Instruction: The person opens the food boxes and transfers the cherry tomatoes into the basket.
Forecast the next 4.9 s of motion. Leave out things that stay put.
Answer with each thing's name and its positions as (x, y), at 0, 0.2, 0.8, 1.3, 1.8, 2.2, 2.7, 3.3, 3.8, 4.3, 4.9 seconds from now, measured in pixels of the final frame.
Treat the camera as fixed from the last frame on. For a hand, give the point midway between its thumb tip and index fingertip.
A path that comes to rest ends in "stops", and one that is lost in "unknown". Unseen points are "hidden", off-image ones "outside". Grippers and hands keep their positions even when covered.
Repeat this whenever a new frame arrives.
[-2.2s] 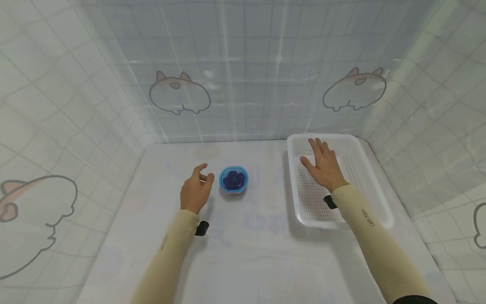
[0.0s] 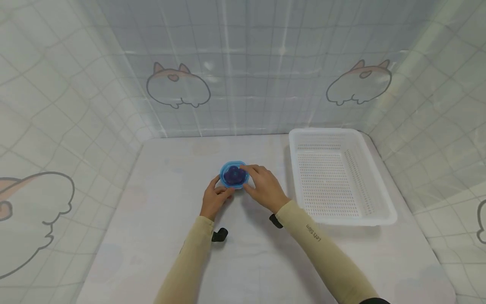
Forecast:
right hand: (235, 177) (234, 182) (235, 186) (235, 186) (235, 187) (235, 187) (235, 188) (234, 188) (233, 184) (234, 183) (229, 177)

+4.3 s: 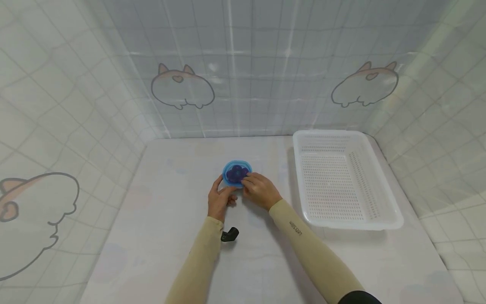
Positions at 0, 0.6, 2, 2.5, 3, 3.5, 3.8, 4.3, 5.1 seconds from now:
blue plastic lid: (238, 172) (231, 169) (238, 151) (242, 145) (243, 151) (242, 157) stops
right hand: (237, 185) (233, 178) (244, 154) (247, 150) (246, 155) (247, 163) (247, 159) (233, 159) (230, 176)

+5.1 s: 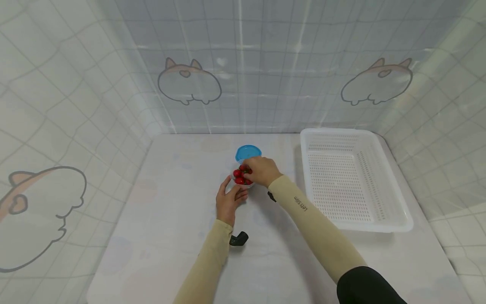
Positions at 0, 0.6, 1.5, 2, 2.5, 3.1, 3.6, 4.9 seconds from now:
red cherry tomato: (244, 172) (243, 173) (247, 167) (264, 148) (292, 136) (318, 137) (319, 148) (314, 153)
right hand: (236, 173) (235, 176) (237, 169) (256, 147) (285, 136) (312, 136) (313, 147) (310, 153)

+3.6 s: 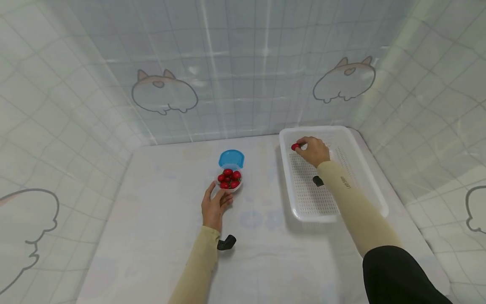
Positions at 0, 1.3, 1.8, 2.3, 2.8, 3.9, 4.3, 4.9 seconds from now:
right hand: (291, 146) (289, 152) (288, 144) (273, 132) (242, 142) (215, 183) stops

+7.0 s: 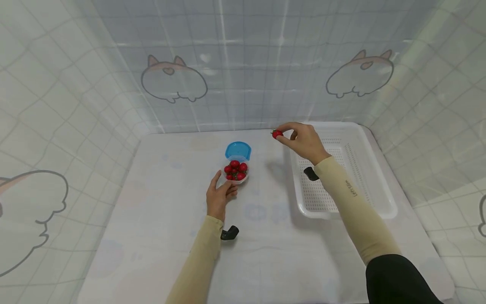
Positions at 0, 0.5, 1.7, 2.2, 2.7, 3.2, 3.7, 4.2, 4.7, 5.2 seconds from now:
red cherry tomato: (277, 134) (293, 135) (302, 153) stops
right hand: (271, 135) (288, 135) (296, 154) (296, 155) (294, 147) (287, 139) (273, 139) (254, 144) (237, 157) (231, 174)

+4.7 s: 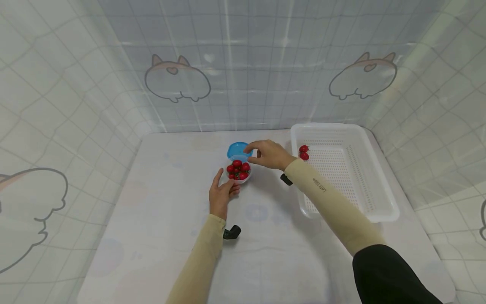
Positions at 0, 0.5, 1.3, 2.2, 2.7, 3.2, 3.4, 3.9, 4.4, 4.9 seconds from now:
red cherry tomato: (243, 176) (243, 176) (242, 174) (242, 164) (253, 151) (272, 140) (282, 137) (308, 135) (318, 143) (318, 149)
right hand: (239, 157) (233, 174) (231, 179) (230, 165) (241, 153) (261, 141) (273, 137) (299, 135) (309, 143) (310, 148)

